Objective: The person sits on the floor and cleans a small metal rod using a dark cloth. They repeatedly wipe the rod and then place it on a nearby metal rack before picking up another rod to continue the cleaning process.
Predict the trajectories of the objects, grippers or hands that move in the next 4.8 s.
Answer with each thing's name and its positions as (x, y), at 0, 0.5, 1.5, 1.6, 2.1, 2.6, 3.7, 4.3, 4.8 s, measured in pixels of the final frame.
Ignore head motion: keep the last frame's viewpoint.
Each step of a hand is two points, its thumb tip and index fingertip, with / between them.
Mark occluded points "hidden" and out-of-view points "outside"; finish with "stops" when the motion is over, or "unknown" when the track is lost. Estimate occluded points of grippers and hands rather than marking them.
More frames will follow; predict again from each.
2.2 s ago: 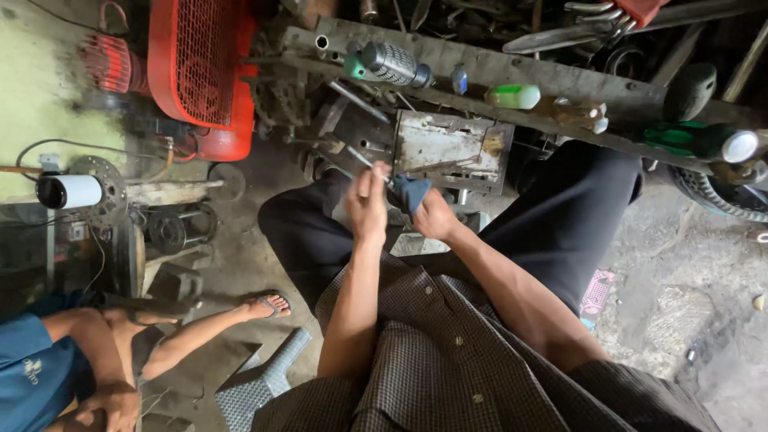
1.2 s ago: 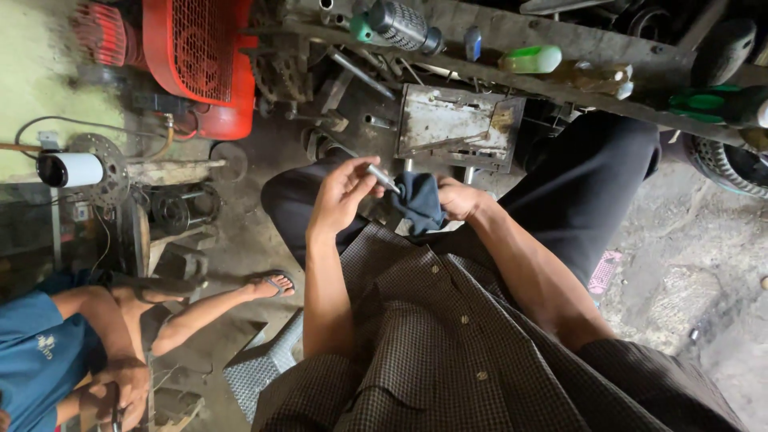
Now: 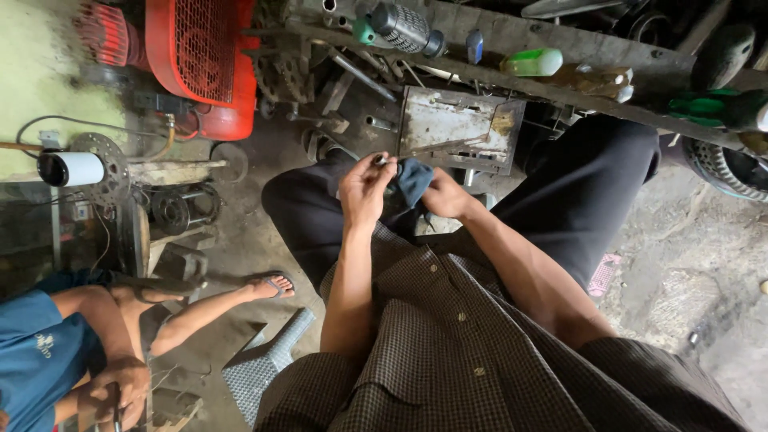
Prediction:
dark blue cloth: (409, 186) (413, 180) (412, 176) (422, 166) (419, 177) (411, 172) (407, 179) (410, 169) (408, 181)
metal rod with socket end: (384, 161) (378, 156) (361, 162) (358, 162) (397, 154) (385, 159) (371, 165) (368, 162) (366, 168)
left hand: (392, 165)/(386, 153) (373, 155)/(378, 141) (341, 153)/(342, 145) (339, 153)/(343, 145) (402, 162)/(404, 152) (388, 163)/(387, 158) (351, 157)/(351, 149) (348, 160)/(345, 150) (341, 163)/(340, 151)
right hand: (412, 188)/(401, 187) (416, 185)/(405, 187) (414, 178)/(405, 182) (420, 168)/(413, 177) (415, 181)/(408, 184) (415, 181)/(415, 189) (412, 179)/(417, 183) (423, 178)/(426, 180) (408, 182)/(405, 191)

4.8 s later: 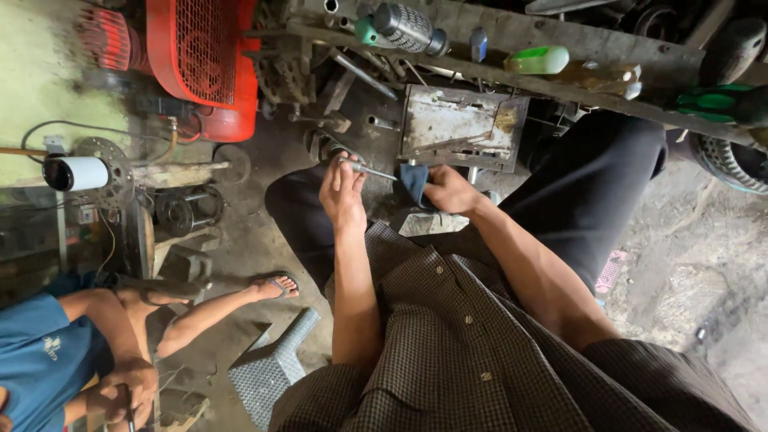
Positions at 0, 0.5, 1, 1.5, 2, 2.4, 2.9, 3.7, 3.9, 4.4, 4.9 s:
metal rod with socket end: (370, 170) (363, 171) (394, 166) (407, 170) (396, 168) (396, 170) (388, 167) (368, 169) (369, 161) (316, 156) (386, 198)
left hand: (345, 165)/(344, 153) (338, 166)/(338, 154) (394, 170)/(394, 159) (402, 176)/(406, 166) (396, 168)/(395, 161) (402, 167)/(387, 171) (390, 168)/(389, 161) (360, 158)/(360, 174) (371, 161)/(378, 159) (335, 168)/(344, 171) (389, 200)/(387, 193)

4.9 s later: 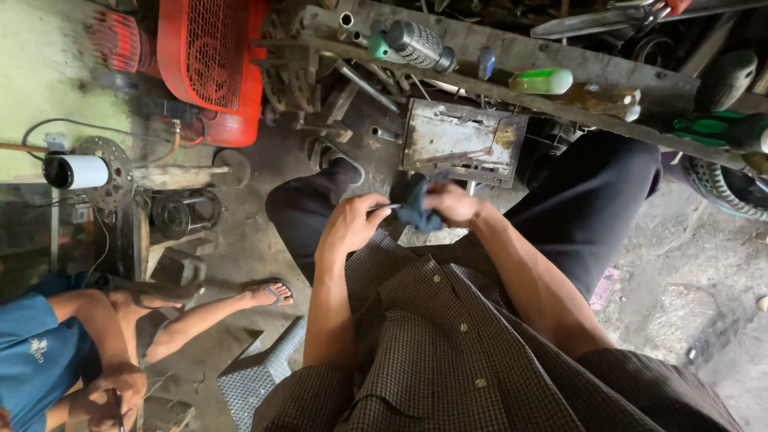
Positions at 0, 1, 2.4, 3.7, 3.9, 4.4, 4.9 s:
dark blue cloth: (419, 206) (409, 200) (441, 198) (402, 194) (416, 192) stops
metal rod with socket end: (386, 208) (380, 184) (387, 169) (384, 164) stops
left hand: (389, 209)/(387, 202) (386, 184)/(392, 178) (393, 171)/(398, 175) (387, 164)/(389, 165) (385, 165)/(387, 160) stops
right hand: (417, 207)/(410, 208) (415, 209)/(406, 196) (453, 197)/(457, 201) (405, 208)/(403, 198) (413, 200)/(408, 199) (436, 188)/(419, 178) (425, 198)/(418, 184)

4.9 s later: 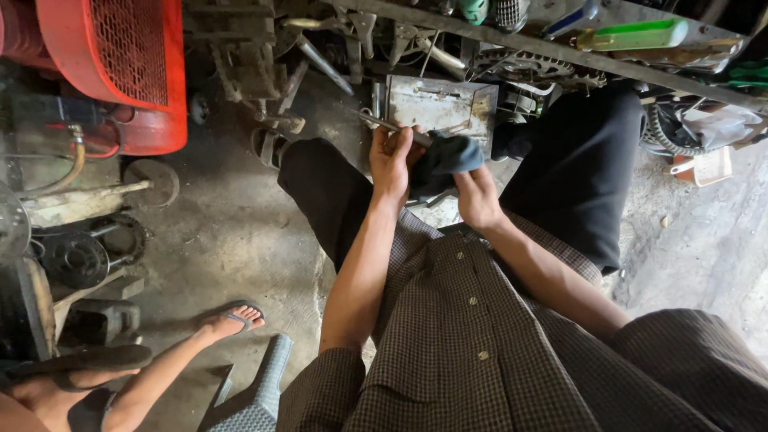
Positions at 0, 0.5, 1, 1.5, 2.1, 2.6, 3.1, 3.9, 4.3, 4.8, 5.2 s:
dark blue cloth: (446, 162) (438, 152) (439, 171) (441, 162) (484, 143) (523, 152) (524, 163) (513, 164) (477, 183) (470, 191) (473, 186)
metal rod with socket end: (396, 128) (395, 137) (405, 117) (393, 131) (407, 137) (417, 151) (421, 161) (426, 170) (437, 166) (461, 157) (455, 156)
left hand: (407, 130)/(401, 125) (400, 131)/(399, 138) (411, 129)/(415, 121) (403, 130)/(402, 137) (391, 140)/(401, 136) (426, 151)/(427, 146) (440, 154)/(433, 154) (447, 175)/(439, 169) (469, 180)/(460, 169) (471, 165)/(469, 165) (460, 154)/(460, 147)
right hand: (461, 163)/(450, 149) (451, 170)/(441, 161) (449, 166)/(429, 156) (455, 176)/(441, 170) (516, 150)/(506, 139) (522, 157)/(519, 158) (524, 200)/(522, 194) (544, 145)/(523, 138) (485, 171)/(475, 165) (474, 188)/(459, 190) (475, 179)/(467, 185)

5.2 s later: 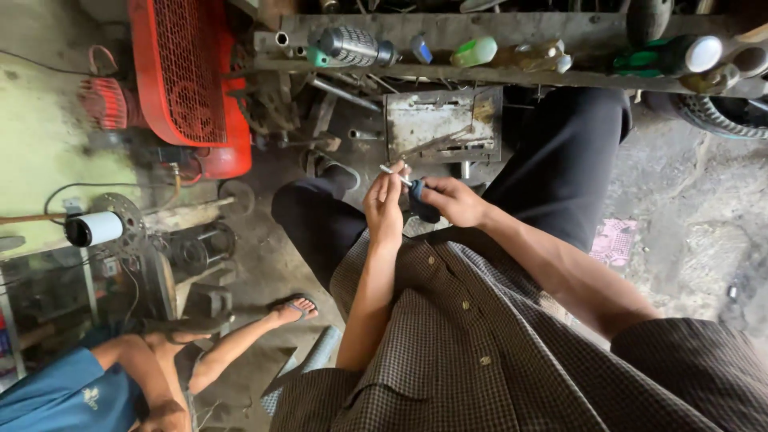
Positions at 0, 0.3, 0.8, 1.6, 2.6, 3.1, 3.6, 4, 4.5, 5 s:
dark blue cloth: (421, 199) (422, 192) (432, 182) (427, 189) (432, 175) (429, 169) (422, 185) (431, 211) (447, 198) (456, 189)
metal rod with socket end: (395, 175) (394, 163) (403, 166) (398, 173) (400, 181) (425, 189) (384, 192) (324, 196) (265, 141) (247, 62)
left hand: (395, 174)/(402, 167) (396, 165)/(398, 157) (408, 169)/(411, 160) (411, 176)/(404, 174) (370, 171)/(374, 163) (424, 192)/(422, 190) (376, 197)/(374, 190) (308, 199)/(314, 202) (256, 149)/(233, 136) (244, 71)/(221, 56)
right hand: (421, 194)/(418, 198) (422, 185)/(414, 193) (434, 169)/(423, 183) (418, 188)/(409, 181) (428, 174)/(419, 172) (433, 161)/(420, 159) (422, 173)/(418, 182) (423, 200)/(425, 201) (445, 187)/(451, 182) (452, 179)/(457, 175)

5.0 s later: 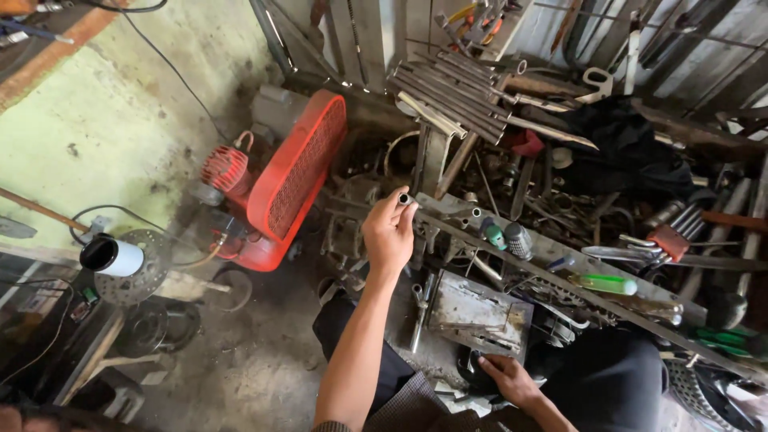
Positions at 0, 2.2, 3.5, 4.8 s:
dark blue cloth: (479, 373) (464, 349) (470, 331) (497, 368)
metal rod with socket end: (406, 199) (432, 204) (421, 204) (421, 204)
left hand: (414, 205)/(406, 189) (428, 201)/(421, 178) (485, 344)/(468, 319) (500, 334)/(500, 325)
right hand: (482, 361)/(480, 360) (465, 348)/(464, 346) (480, 327)/(463, 324) (440, 377)/(433, 359)

